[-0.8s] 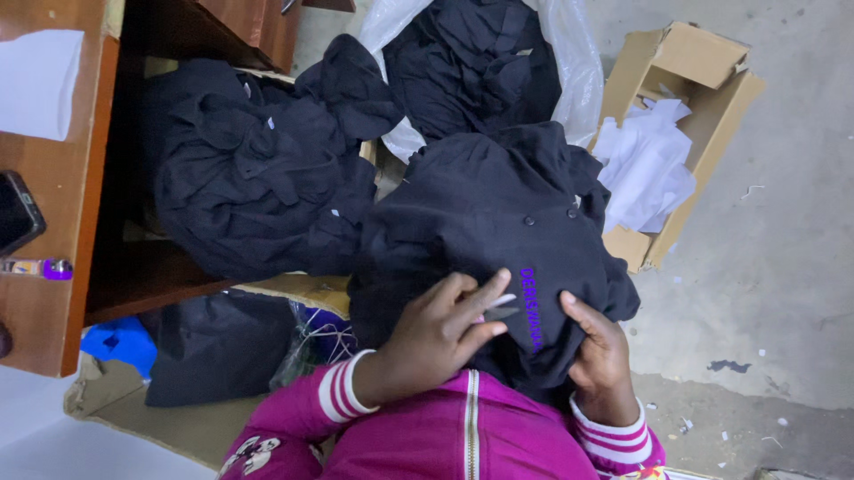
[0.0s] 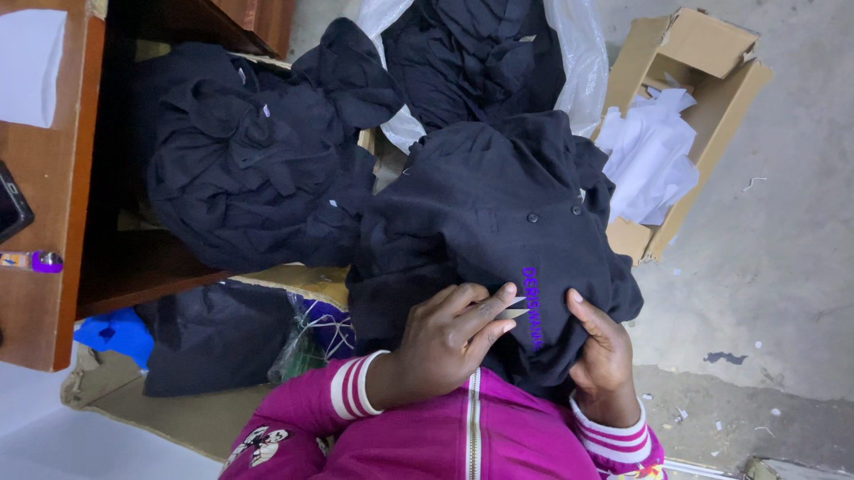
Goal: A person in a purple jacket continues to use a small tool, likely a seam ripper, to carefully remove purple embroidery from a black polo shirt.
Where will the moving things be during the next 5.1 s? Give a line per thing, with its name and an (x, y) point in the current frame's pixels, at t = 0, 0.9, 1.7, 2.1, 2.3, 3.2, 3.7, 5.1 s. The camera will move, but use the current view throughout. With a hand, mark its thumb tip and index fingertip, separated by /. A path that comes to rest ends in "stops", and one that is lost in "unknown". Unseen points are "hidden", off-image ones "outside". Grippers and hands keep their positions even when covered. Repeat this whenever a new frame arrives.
left hand: (511, 331)/(516, 295) (513, 317)/(519, 295) (516, 331)/(523, 302) (517, 332)/(523, 302) (516, 328)/(522, 304) (516, 340)/(521, 311) stops
right hand: (572, 302)/(556, 280) (569, 303)/(554, 282) (571, 308)/(559, 291) (570, 305)/(558, 285) (567, 312)/(559, 288) (550, 339)/(572, 300) (549, 341)/(571, 304) (549, 339)/(567, 306)

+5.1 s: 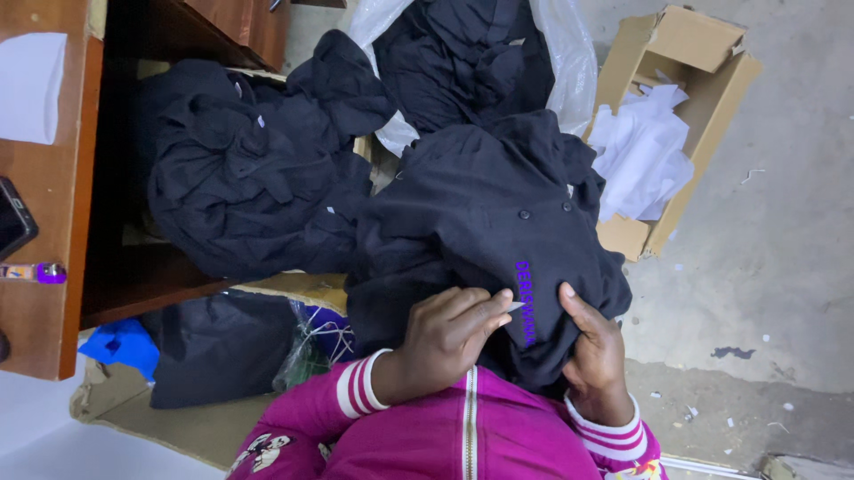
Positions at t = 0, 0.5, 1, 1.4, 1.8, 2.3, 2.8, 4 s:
left hand: (509, 327)/(513, 305) (510, 333)/(513, 305) (511, 332)/(514, 304) (510, 334)/(514, 306) (511, 334)/(514, 307) (511, 334)/(513, 305) (506, 324)/(511, 311) (511, 344)/(515, 314)
right hand: (548, 334)/(564, 300) (548, 334)/(565, 299) (549, 332)/(565, 298) (550, 331)/(564, 299) (558, 322)/(565, 295) (548, 333)/(564, 298) (556, 315)/(571, 277) (552, 332)/(563, 299)

